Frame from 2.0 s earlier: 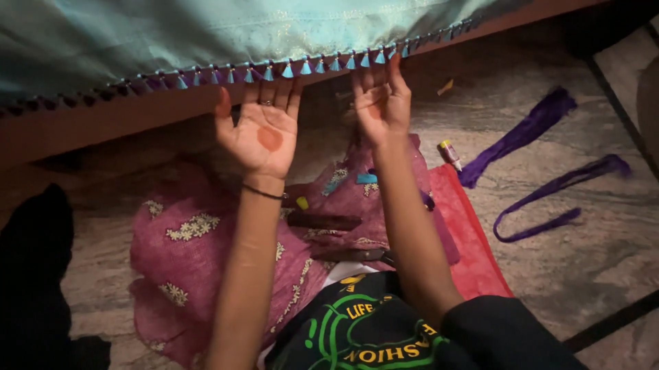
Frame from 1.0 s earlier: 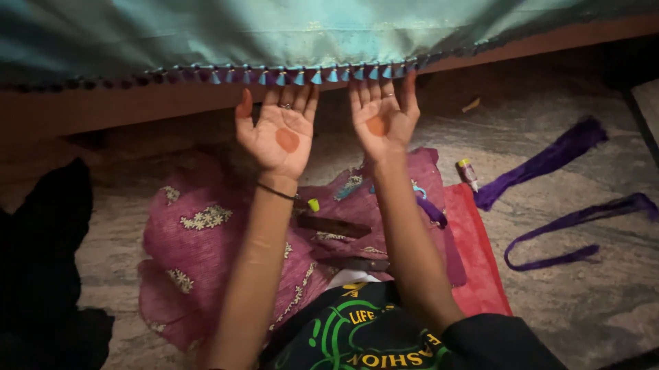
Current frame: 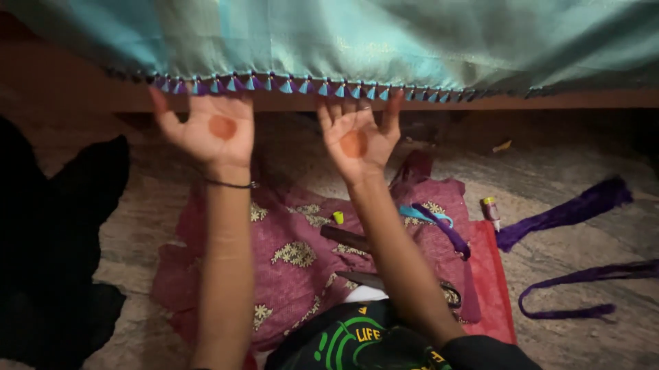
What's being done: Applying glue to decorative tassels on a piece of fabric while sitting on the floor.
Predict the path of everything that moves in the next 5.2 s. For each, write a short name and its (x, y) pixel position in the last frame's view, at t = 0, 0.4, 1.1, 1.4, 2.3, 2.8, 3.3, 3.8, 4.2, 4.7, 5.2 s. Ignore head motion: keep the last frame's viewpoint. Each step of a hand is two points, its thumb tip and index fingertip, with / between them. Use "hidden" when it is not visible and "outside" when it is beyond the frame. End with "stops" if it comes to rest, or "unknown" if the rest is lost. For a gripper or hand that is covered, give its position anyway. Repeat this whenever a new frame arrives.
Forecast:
turquoise fabric with tassels: (345, 43) (340, 26) (315, 25) (317, 26) (311, 30) (306, 34) (311, 37) (326, 36) (334, 32) (358, 34) (365, 46)
left hand: (155, 94)/(194, 61) (89, 100)/(137, 61) (5, 122)/(36, 56) outside/(5, 41) outside/(10, 70) outside/(17, 85) (14, 125)/(38, 92) (109, 92)/(140, 66) (235, 76)/(276, 56) (224, 82)/(274, 60) (276, 77)/(318, 62)
right hand: (404, 96)/(361, 92) (379, 84)/(342, 90) (372, 89)/(333, 81) (368, 87)/(332, 81) (363, 86)/(335, 87) (371, 87)/(337, 76) (374, 88)/(342, 81) (381, 87)/(351, 79) (389, 95)/(358, 86) (422, 96)/(386, 78) (456, 107)/(409, 86)

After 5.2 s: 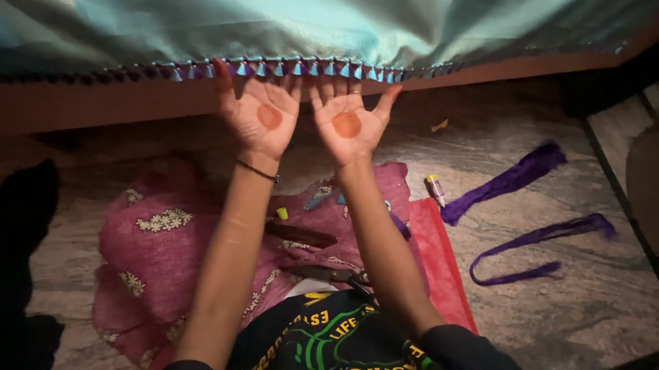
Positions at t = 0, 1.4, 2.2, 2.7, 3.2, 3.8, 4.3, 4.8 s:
turquoise fabric with tassels: (304, 33) (302, 46) (328, 36) (333, 35) (327, 40) (327, 47) (316, 42) (316, 47)
left hand: (214, 70)/(258, 53) (258, 71)/(313, 59) (257, 81)/(311, 60) (186, 93)/(230, 52) (154, 98)/(201, 55) (94, 115)/(135, 68) (200, 85)/(245, 76) (256, 98)/(320, 82)
right hand: (401, 87)/(354, 70) (524, 95)/(490, 65) (564, 96)/(529, 64) (559, 100)/(528, 62) (565, 94)/(530, 55) (607, 92)/(573, 51) (487, 77)/(450, 51) (442, 98)/(406, 79)

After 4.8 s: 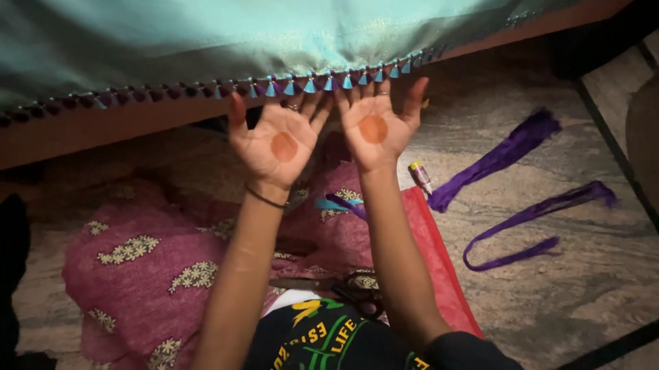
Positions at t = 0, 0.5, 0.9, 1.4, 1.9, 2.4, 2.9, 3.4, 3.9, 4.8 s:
turquoise fabric with tassels: (288, 39) (286, 39) (284, 36) (298, 24) (304, 18) (300, 22) (322, 16) (334, 14) (333, 13) outside
left hand: (229, 101)/(297, 77) (226, 98)/(291, 54) (276, 110)/(313, 78) (315, 42)/(339, 31) (329, 50)/(376, 45) (334, 64)/(409, 57) (356, 59)/(409, 50) (380, 52)/(416, 58) (388, 47)/(435, 48) (383, 56)/(435, 54)
right hand: (427, 83)/(388, 66) (433, 87)/(391, 64) (430, 86)/(385, 71) (423, 87)/(386, 80) (479, 86)/(443, 71) (528, 84)/(490, 57) (586, 82)/(547, 50) (654, 75)/(610, 27) outside outside

